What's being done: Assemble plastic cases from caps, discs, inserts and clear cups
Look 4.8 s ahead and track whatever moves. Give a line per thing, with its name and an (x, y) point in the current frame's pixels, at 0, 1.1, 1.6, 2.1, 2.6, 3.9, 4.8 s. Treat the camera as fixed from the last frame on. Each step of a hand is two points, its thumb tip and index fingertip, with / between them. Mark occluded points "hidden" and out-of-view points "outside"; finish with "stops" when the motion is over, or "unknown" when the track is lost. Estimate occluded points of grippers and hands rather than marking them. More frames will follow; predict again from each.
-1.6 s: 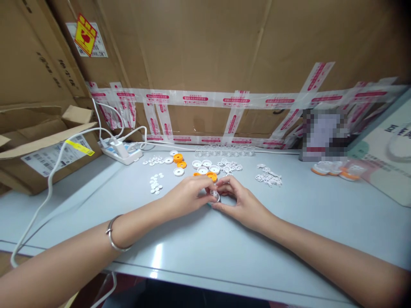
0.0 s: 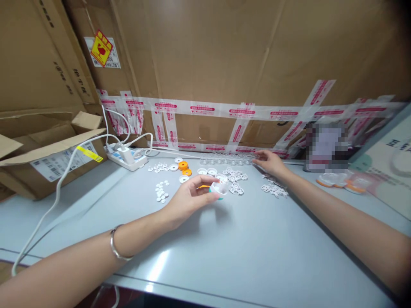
teal and white cap: (218, 192) (215, 191) (216, 192) (216, 192) (214, 194) (219, 208) (243, 171)
assembled white basket insert: (223, 181) (220, 182) (223, 180) (223, 181) (225, 186) (220, 194) (249, 164)
clear plastic cup: (253, 160) (224, 178) (223, 184) (225, 186) (228, 189) (222, 195) (251, 165)
left hand: (220, 195)/(218, 183) (209, 183)/(219, 181) (210, 183)/(218, 182) (210, 186)/(221, 182) (216, 196)/(218, 186) (215, 212)/(228, 183) (212, 196)/(218, 171)
right hand: (251, 160)/(255, 155) (236, 172)/(227, 156) (227, 185)/(219, 168) (227, 188)/(220, 172) (223, 195)/(232, 186) (223, 213)/(215, 183) (240, 172)/(250, 160)

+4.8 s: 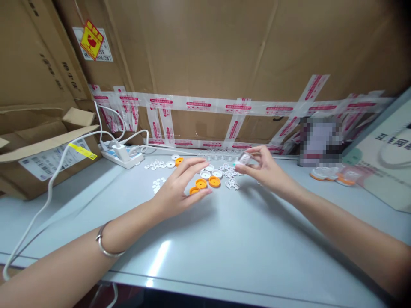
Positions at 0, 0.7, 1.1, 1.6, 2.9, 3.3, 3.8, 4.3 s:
teal and white cap: (239, 164) (310, 174) (313, 175) hidden hidden (320, 178) stops
assembled white basket insert: (245, 158) (317, 170) (322, 167) hidden hidden hidden hidden hidden
clear plastic cup: (247, 158) (318, 170) (323, 167) hidden hidden (323, 171) stops
white plastic disc: (170, 164) (170, 164) (170, 164) (172, 163) (224, 212) (224, 212) (230, 199) (220, 212)
small white gear: hidden hidden hidden hidden (163, 163) (204, 192) (223, 215) hidden
left hand: (209, 191)/(214, 165) (204, 187)/(214, 174) (162, 156)/(164, 155) (169, 164)/(170, 166) (168, 161)/(168, 156) (202, 188)/(202, 190) (218, 200)/(219, 201) (186, 157)/(187, 159)
right hand: (236, 167)/(246, 155) (304, 171)/(313, 164) (306, 168)/(327, 156) (301, 164)/(310, 155) (296, 165)/(295, 161) (245, 200)/(241, 190) (232, 207)/(229, 197) (223, 221)/(221, 212)

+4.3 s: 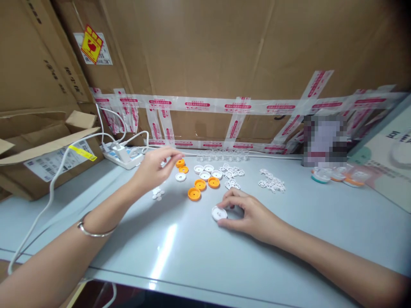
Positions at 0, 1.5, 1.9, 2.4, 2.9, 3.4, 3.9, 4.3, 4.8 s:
small white gear: hidden (154, 172) (218, 210) (221, 210) (218, 207) stops
left hand: (182, 158)/(184, 160) (155, 175)/(154, 176) (216, 207)/(215, 210) (215, 211)/(218, 213) (210, 206)/(219, 209) (208, 209)/(219, 211) (207, 211)/(219, 213) stops
right hand: (221, 223)/(219, 213) (222, 218)/(215, 201) (219, 218)/(215, 207) (219, 216)/(214, 207) (219, 214)/(214, 196) (221, 213)/(216, 206) (221, 216)/(213, 209) (221, 215)/(212, 215) (221, 214)/(213, 207)

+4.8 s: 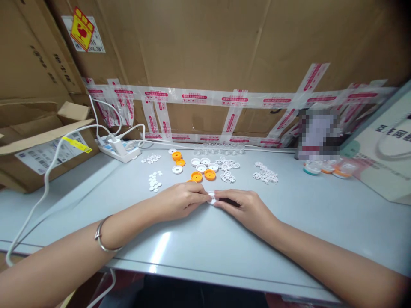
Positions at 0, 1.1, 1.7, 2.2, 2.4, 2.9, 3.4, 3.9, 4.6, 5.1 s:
tiny white plastic piece: hidden hidden (175, 173) (211, 198) (211, 198) hidden hidden hidden hidden hidden
left hand: (203, 202)/(214, 202) (161, 174)/(161, 176) (174, 175)/(176, 178) (209, 202)/(209, 204) (207, 203)/(209, 206) (159, 174)/(159, 175) (166, 178)/(167, 181) (215, 192)/(212, 189) (203, 207)/(210, 209) (202, 205)/(209, 209)
right hand: (216, 203)/(209, 197) (217, 205)/(214, 196) (217, 204)/(212, 195) (214, 206)/(213, 197) (213, 207)/(213, 198) (213, 205)/(214, 193) (223, 192)/(222, 185) (224, 210)/(209, 202) (221, 201)/(213, 199) (222, 202)/(212, 201)

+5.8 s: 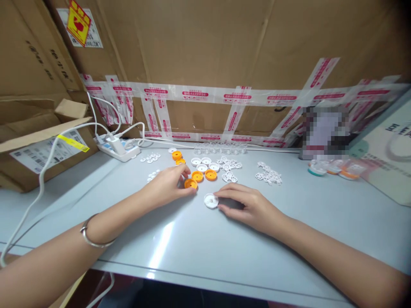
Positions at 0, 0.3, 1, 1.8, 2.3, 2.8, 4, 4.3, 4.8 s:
white plastic disc: (211, 201) (211, 200) (212, 202) (217, 204) (220, 196) (223, 187) (209, 205) stops
orange cap: (191, 185) (197, 186) (206, 196) (213, 202) (210, 199) (217, 187) (207, 199) stops
white lattice insert frame: hidden hidden hidden hidden hidden hidden (264, 170) (258, 174) (215, 190)
left hand: (195, 189)/(190, 176) (199, 191)/(203, 182) (206, 194)/(212, 191) (215, 210)/(218, 204) (209, 206)/(215, 198) (217, 197)/(219, 181) (212, 209)/(213, 192) (214, 203)/(216, 185) (217, 200)/(218, 183)
right hand: (222, 205)/(212, 198) (214, 213)/(214, 194) (214, 209)/(212, 200) (212, 212)/(211, 201) (213, 208)/(210, 197) (225, 187)/(218, 184) (261, 171)/(264, 169) (257, 173)/(261, 175) (215, 189)/(215, 193)

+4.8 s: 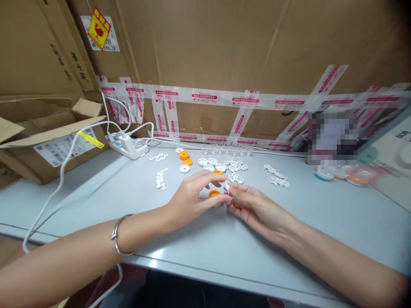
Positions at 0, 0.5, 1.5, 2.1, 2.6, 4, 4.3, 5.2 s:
white lattice insert frame: (227, 188) (214, 177) (223, 190) (225, 189) (225, 190) (251, 175) (244, 175) (233, 192)
white lattice insert lid: hidden (234, 178) (229, 185) (230, 186) (227, 190) (252, 177) (245, 176) (234, 193)
left hand: (228, 197)/(229, 182) (216, 184)/(222, 172) (222, 195)/(231, 188) (223, 195)/(231, 182) (222, 193)/(228, 187) (236, 179)/(236, 176) (231, 173)/(232, 177) (230, 195)/(235, 199)
right hand: (227, 187)/(226, 191) (235, 181)/(238, 177) (234, 184)/(228, 180) (229, 191)/(227, 182) (227, 192)/(223, 185) (251, 169)/(251, 168) (247, 176)/(244, 169) (236, 192)/(230, 189)

